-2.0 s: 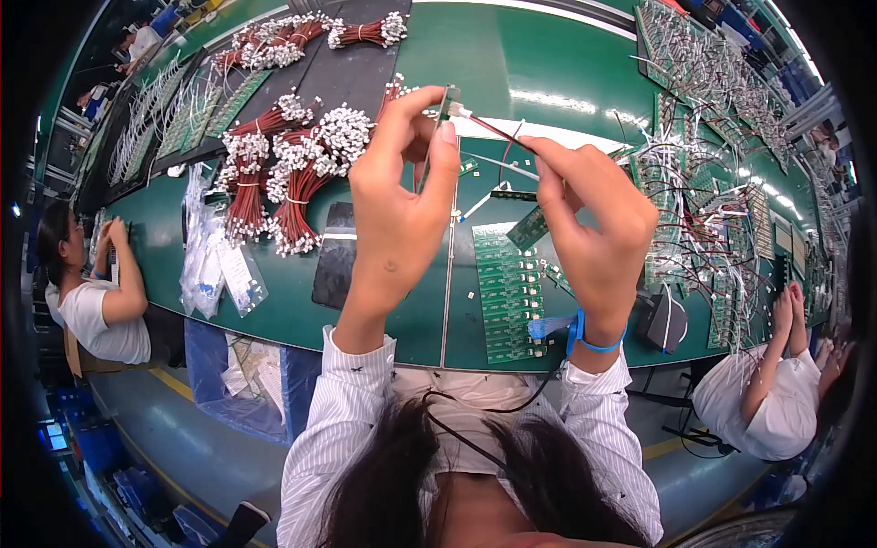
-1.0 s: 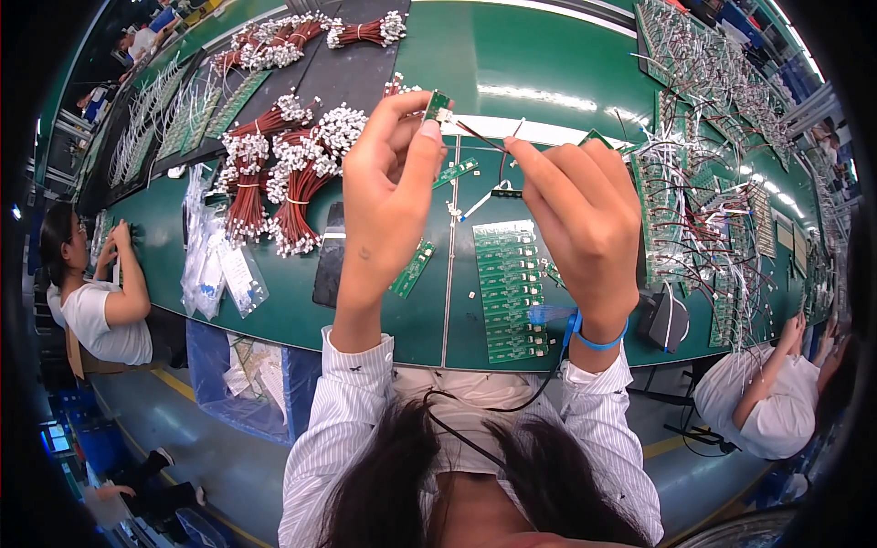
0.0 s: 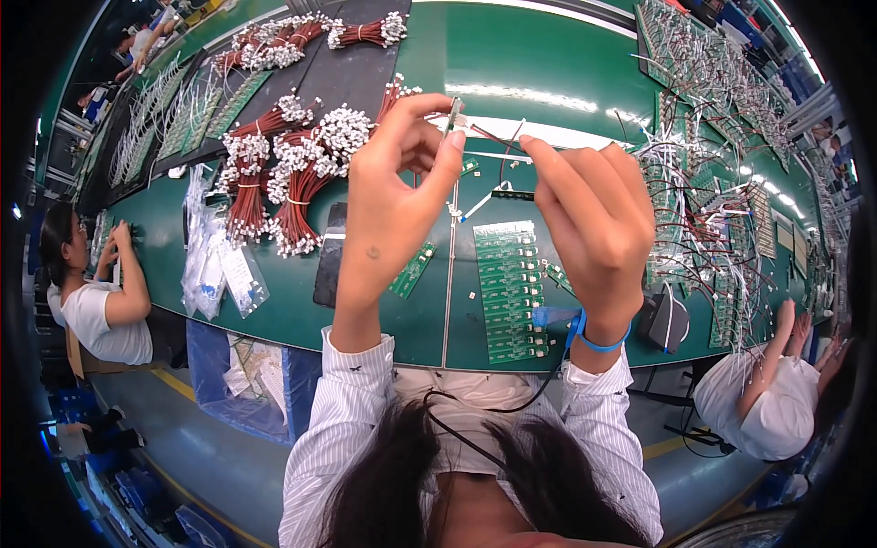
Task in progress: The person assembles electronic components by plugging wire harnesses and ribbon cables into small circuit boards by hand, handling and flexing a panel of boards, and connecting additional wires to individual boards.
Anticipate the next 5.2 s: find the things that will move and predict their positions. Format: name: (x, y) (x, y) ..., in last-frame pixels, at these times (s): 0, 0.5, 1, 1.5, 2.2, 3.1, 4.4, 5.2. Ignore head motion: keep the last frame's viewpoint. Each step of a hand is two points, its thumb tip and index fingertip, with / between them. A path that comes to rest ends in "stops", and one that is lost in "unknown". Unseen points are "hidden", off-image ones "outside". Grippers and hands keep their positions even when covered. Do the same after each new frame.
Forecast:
circuit board assembly with red-black wire and ribbon cable: (480, 132) (461, 138) (459, 137) (459, 133) (479, 137) (471, 140) hidden hidden
left hand: (459, 139)/(451, 115) (453, 143)/(453, 127) (465, 148)/(457, 121) (464, 146)/(455, 108) (472, 140)/(471, 116) (465, 141)/(464, 128) (266, 159)/(346, 155) (253, 141)/(335, 142)
right hand: (550, 184)/(543, 147) (537, 196)/(528, 160) (536, 197)/(529, 160) (536, 205)/(528, 163) (557, 192)/(535, 159) (541, 203)/(536, 164) (803, 322)/(803, 325) (799, 299)/(800, 292)

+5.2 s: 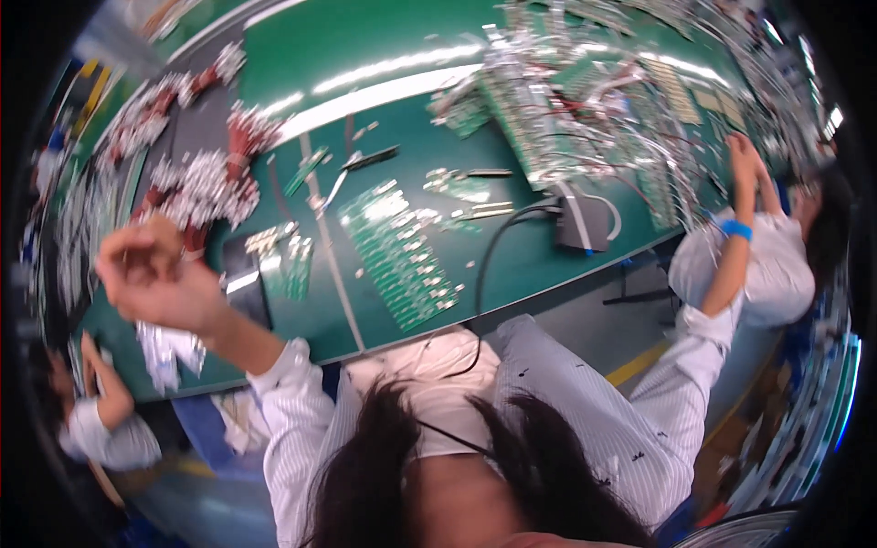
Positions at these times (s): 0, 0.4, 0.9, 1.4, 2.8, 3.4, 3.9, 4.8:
narrow green circuit board with white socket: (292, 267) (292, 267) (292, 267) (292, 267) (256, 147) (290, 141) (288, 145) (275, 135)
narrow green circuit board with white socket: (303, 269) (303, 269) (303, 269) (303, 269) (261, 132) (286, 126) (282, 130) (287, 122)
left hand: (96, 263)/(140, 232) (85, 333)/(109, 289) (72, 375)/(88, 338) (77, 329)/(107, 282) (224, 158)/(204, 143) (262, 173)/(231, 136) (254, 175)/(231, 141) (249, 170)/(247, 143)
right hand: (731, 137)/(729, 130) (471, 264)/(455, 233) (361, 240)/(349, 229) (316, 255)/(317, 248) (264, 161)/(258, 150) (262, 172)/(260, 157) (260, 172)/(255, 158) (270, 174)/(262, 161)

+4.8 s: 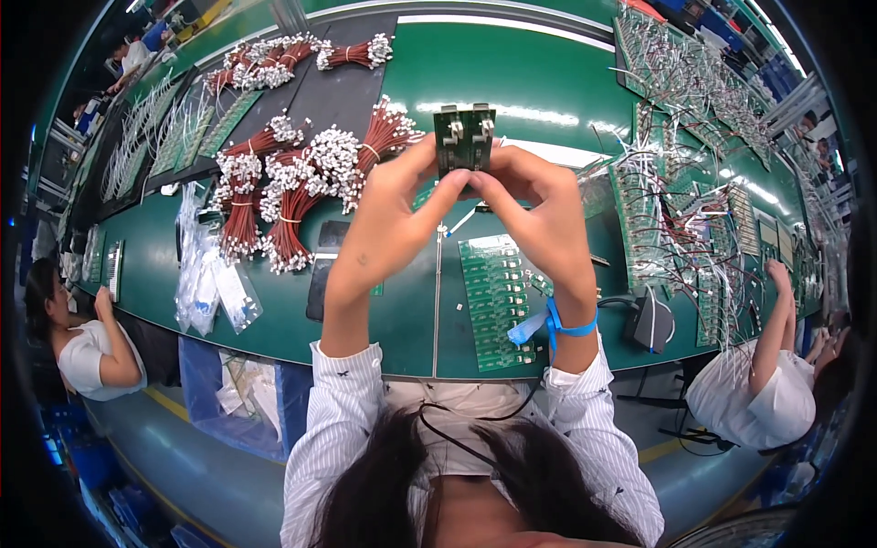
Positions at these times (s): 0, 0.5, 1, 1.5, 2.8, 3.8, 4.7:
narrow green circuit board with white socket: (449, 140) (466, 150) (462, 201) (368, 101) (388, 116) (437, 154) hidden
narrow green circuit board with white socket: (480, 138) (499, 147) (496, 189) hidden (449, 235) stops
small green circuit board strip: (439, 189) (439, 189) (439, 189) (439, 189) (436, 181) (455, 143) (468, 155)
left hand: (464, 171)/(469, 145) (464, 172)/(477, 139) (453, 185)/(472, 148) (386, 122)/(391, 108) (407, 123)/(407, 123) (465, 155)/(448, 162) (460, 168)/(446, 163)
right hand: (474, 184)/(469, 167) (489, 174)/(492, 149) (483, 194)/(493, 168) (478, 207)/(477, 197) (469, 179)/(464, 166) (485, 146)/(487, 136) (491, 136)/(484, 152)

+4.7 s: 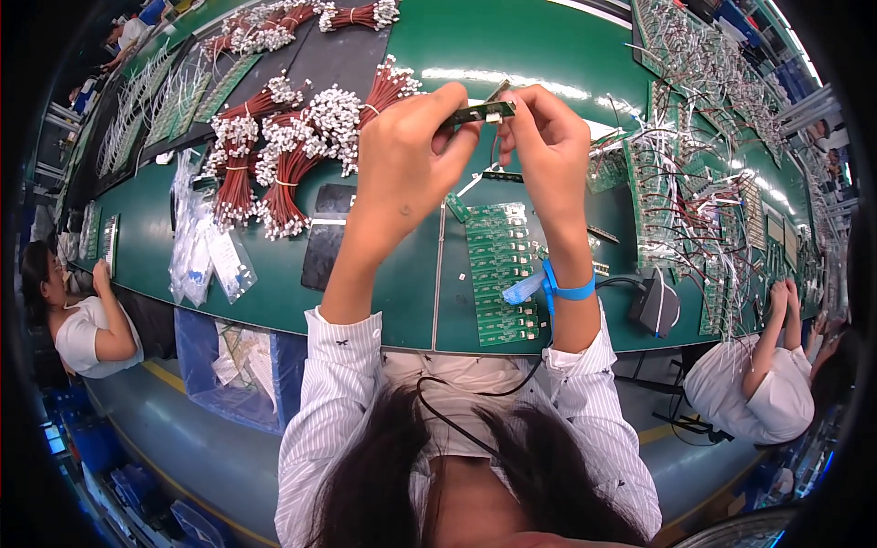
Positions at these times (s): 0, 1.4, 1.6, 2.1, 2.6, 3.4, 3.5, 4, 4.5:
narrow green circuit board with white socket: hidden (443, 179) (448, 180) (449, 79) (453, 81) (467, 91) (476, 98) (496, 109) (445, 97)
small green circuit board strip: (480, 114) (461, 145) (465, 150) (475, 157) stops
circuit board with red wire and blue-tipped ribbon cable: (503, 175) (514, 123) (510, 115) (512, 119) (517, 157) (520, 172) (523, 179) (529, 182) (537, 172)
left hand: (469, 129)/(454, 123) (469, 167)/(451, 159) (468, 166)/(452, 159) (475, 89)/(485, 86) (488, 120)/(494, 104) (493, 115)/(500, 115) (504, 127)/(506, 130) (509, 127)/(522, 138) (436, 84)/(456, 67)
right hand: (504, 97)/(496, 114) (527, 138)/(533, 130) (522, 128)/(530, 119) (513, 124)/(521, 113) (533, 97)/(508, 79) (523, 128)/(515, 106) (527, 133)/(520, 110) (563, 145)/(551, 135) (592, 120)/(561, 116)

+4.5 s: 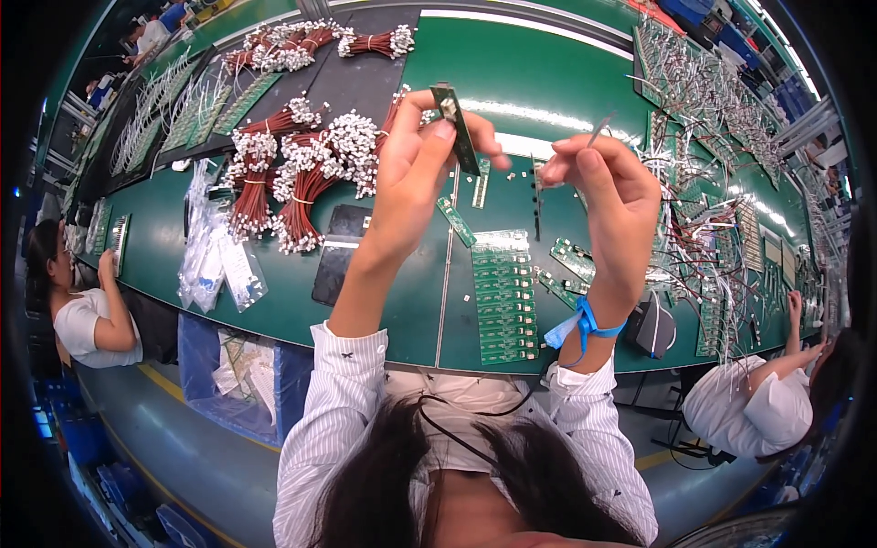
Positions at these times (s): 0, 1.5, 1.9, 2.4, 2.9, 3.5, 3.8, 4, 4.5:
narrow green circuit board with white socket: (456, 127) (437, 109) (436, 106) (445, 125) (473, 111) (496, 120) (504, 126) (506, 124) (513, 136)
circuit board with red wire and blue-tipped ribbon cable: (536, 196) (505, 212) (507, 225) (515, 241) (519, 161) (547, 184) (556, 194) (559, 197) (552, 199)
left hand: (449, 116)/(467, 100) (441, 116)/(475, 122) (436, 110)/(477, 122) (427, 110)/(471, 93) (450, 114)/(455, 92) (458, 120)/(446, 92) (464, 126)/(452, 100) (473, 132)/(461, 105) (479, 141)/(465, 109)
right hand: (585, 148)/(558, 146) (521, 176)/(500, 181) (508, 181)/(491, 183) (507, 177)/(490, 183) (518, 170)/(517, 166) (522, 177)/(534, 168) (535, 175)/(544, 170) (536, 178)/(548, 175) (528, 183)/(542, 185)

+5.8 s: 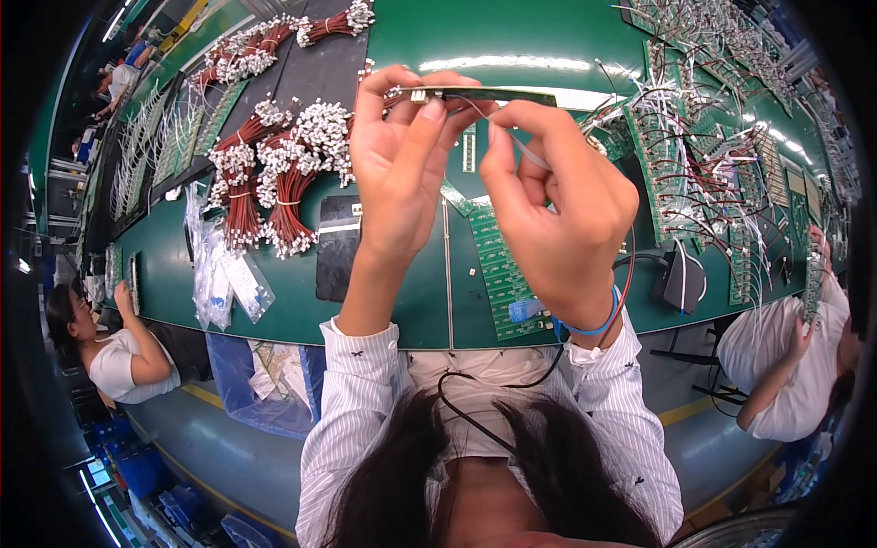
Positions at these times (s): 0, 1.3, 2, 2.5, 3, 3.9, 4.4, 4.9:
narrow green circuit board with white socket: (478, 95) (483, 103) (493, 100) (493, 102) (496, 103) (496, 101) (496, 103) (488, 107)
circuit board with red wire and blue-tipped ribbon cable: (532, 156) (545, 163) (546, 172) (546, 172) (546, 172) (543, 170) (538, 169) (536, 165)
left hand: (438, 106)/(414, 76) (443, 115)/(415, 80) (442, 120)/(420, 95) (447, 122)/(421, 95) (452, 127)/(423, 96) (450, 122)/(424, 94) (453, 123)/(424, 95) (455, 119)/(435, 83)
right hand: (501, 143)/(512, 133) (510, 133)/(512, 114) (508, 147)/(519, 130) unknown

